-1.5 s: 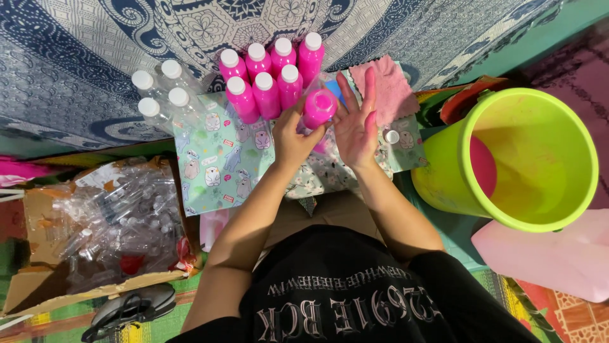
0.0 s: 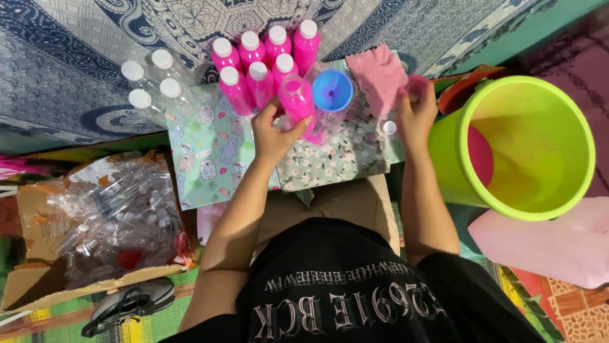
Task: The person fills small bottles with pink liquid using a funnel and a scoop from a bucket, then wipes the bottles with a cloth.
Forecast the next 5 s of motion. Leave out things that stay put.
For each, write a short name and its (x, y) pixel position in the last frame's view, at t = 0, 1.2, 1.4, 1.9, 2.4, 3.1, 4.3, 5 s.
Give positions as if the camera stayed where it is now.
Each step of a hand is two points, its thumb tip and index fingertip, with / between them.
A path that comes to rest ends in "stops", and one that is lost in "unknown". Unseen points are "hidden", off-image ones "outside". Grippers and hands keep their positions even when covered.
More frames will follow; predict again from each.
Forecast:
small bottle of pink liquid: (298, 101) (306, 104) (315, 109) (314, 114) (304, 115) (288, 114) (288, 123) (287, 122)
pink cloth: (378, 78) (386, 82) (363, 105) (333, 105) (321, 156) (321, 137) (324, 139) (319, 140)
left hand: (309, 120)/(292, 97) (316, 124)/(300, 94) (329, 130)/(313, 97) (317, 143)/(306, 93) (324, 136)/(293, 86) (314, 135)/(291, 107) (316, 142)/(290, 110) (316, 143)/(289, 110)
right hand: (399, 90)/(409, 79) (416, 72)/(410, 67) (391, 89)/(376, 79) (345, 122)/(347, 95) (320, 128)/(312, 105) (326, 144)/(323, 138) (323, 151)/(330, 148) (328, 150)/(314, 132)

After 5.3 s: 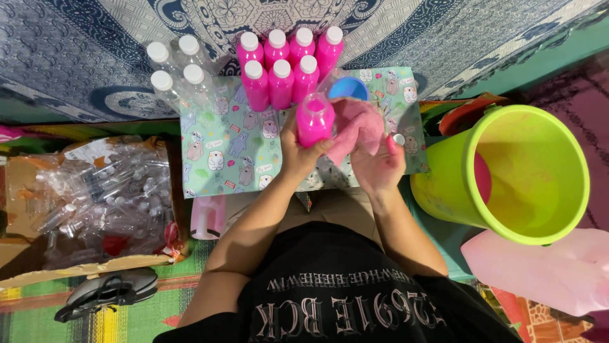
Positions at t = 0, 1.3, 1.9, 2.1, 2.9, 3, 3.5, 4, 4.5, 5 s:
small bottle of pink liquid: (315, 120) (322, 139) (299, 138) (302, 140) (320, 146) (322, 150) (320, 153) (321, 152) (316, 152) (314, 148)
pink cloth: (356, 126) (319, 176) (329, 157) (335, 143) (332, 121) (330, 123) (312, 132) (310, 135) (313, 163) (315, 183)
left hand: (336, 141)/(317, 105) (344, 156)/(329, 125) (325, 150)/(304, 124) (327, 155)/(304, 126) (339, 176)/(331, 122) (335, 177)/(334, 131) (337, 178)/(315, 116) (340, 176)/(270, 103) (341, 173)/(326, 132) (340, 162)/(317, 131)
right hand: (392, 136)/(367, 118) (335, 140)/(332, 137) (337, 136)/(321, 145) (358, 134)/(328, 134) (349, 125)/(325, 118) (352, 122)/(333, 126) (334, 113)/(323, 124) (341, 129)/(327, 141) (331, 134)/(318, 139) (326, 141)/(313, 149)

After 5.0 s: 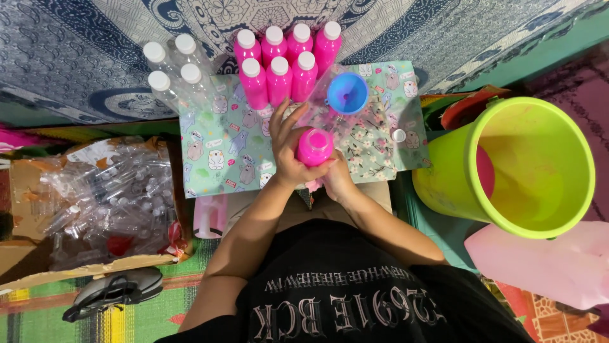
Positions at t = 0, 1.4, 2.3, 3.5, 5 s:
small bottle of pink liquid: (315, 148) (304, 143) (323, 149) (330, 161) (328, 166)
white bottle cap: (399, 135) (401, 134) (342, 136) (338, 154) (333, 141)
pink cloth: (315, 183) (344, 168) stops
left hand: (341, 161)/(317, 130) (325, 154)/(310, 126) (334, 166)/(326, 134) (340, 183)/(339, 148) (337, 184)/(346, 159)
right hand: (327, 139)/(315, 148) (386, 137)/(405, 127) (335, 150)/(350, 112) (346, 164)/(343, 144) (348, 151)/(322, 137)

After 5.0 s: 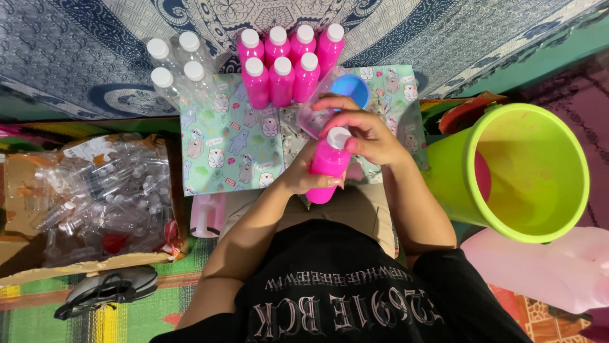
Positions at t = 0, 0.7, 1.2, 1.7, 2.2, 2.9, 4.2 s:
small bottle of pink liquid: (328, 166) (325, 148) (285, 132) (303, 139) (326, 157) (363, 134) (354, 75)
white bottle cap: (339, 138) (335, 125) (279, 112) (306, 126) (335, 148) (385, 121) (366, 58)
clear rectangular plastic tub: (328, 103) (328, 103) (328, 103) (328, 103) (328, 103) (328, 103) (318, 128)
left hand: (337, 184)/(346, 159) (345, 163)/(332, 137) (310, 136)/(290, 113) (324, 150)/(302, 113) (339, 171)/(303, 117) (320, 140)/(293, 109) (285, 154)/(280, 138)
right hand: (349, 150)/(323, 136) (330, 138)/(323, 121) (373, 93)/(385, 85) (333, 145)/(340, 107) (321, 170)/(330, 139) (357, 143)/(378, 113) (355, 77)/(363, 55)

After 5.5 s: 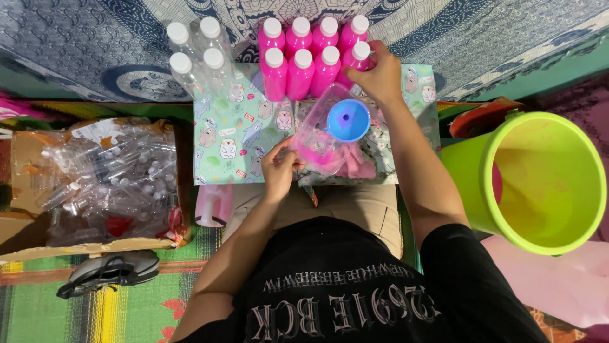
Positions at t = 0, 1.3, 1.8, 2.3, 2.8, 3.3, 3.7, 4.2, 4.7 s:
blue funnel: (348, 120) (348, 120) (348, 120) (351, 120) (354, 124) (355, 125) (355, 125) (335, 132) (338, 131)
right hand: (350, 69)/(363, 49) (385, 38)/(371, 26) (372, 126)/(381, 105) (359, 130)/(370, 113) (364, 127)/(372, 132) (364, 127)/(374, 139) (368, 126)/(372, 139) (350, 128)/(351, 130) (352, 127)/(354, 132)

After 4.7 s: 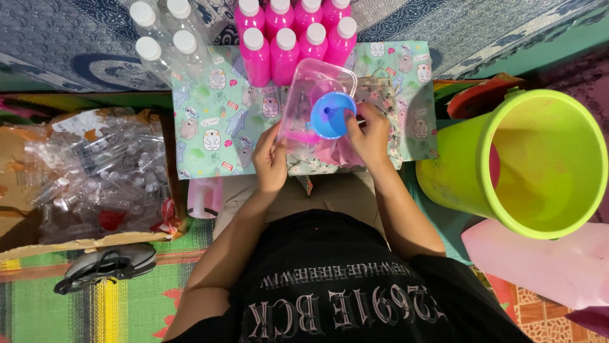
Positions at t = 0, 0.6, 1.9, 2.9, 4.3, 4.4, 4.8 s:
blue funnel: (333, 115) (347, 109) (350, 104) (342, 115) stops
empty clear bottle with white cap: (195, 59) (195, 59) (195, 59) (195, 59) (216, 55) (214, 56) (219, 83)
left hand: (284, 138)/(282, 122) (285, 113)/(287, 102) (309, 116)/(307, 110) (225, 76)/(172, 65) (234, 73)/(198, 64) (235, 72)/(200, 65) (249, 98)/(216, 90)
right hand: (348, 111)/(349, 116) (363, 110)/(364, 122) (366, 103)/(373, 114) (400, 105)/(413, 97) (337, 152)/(352, 142) stops

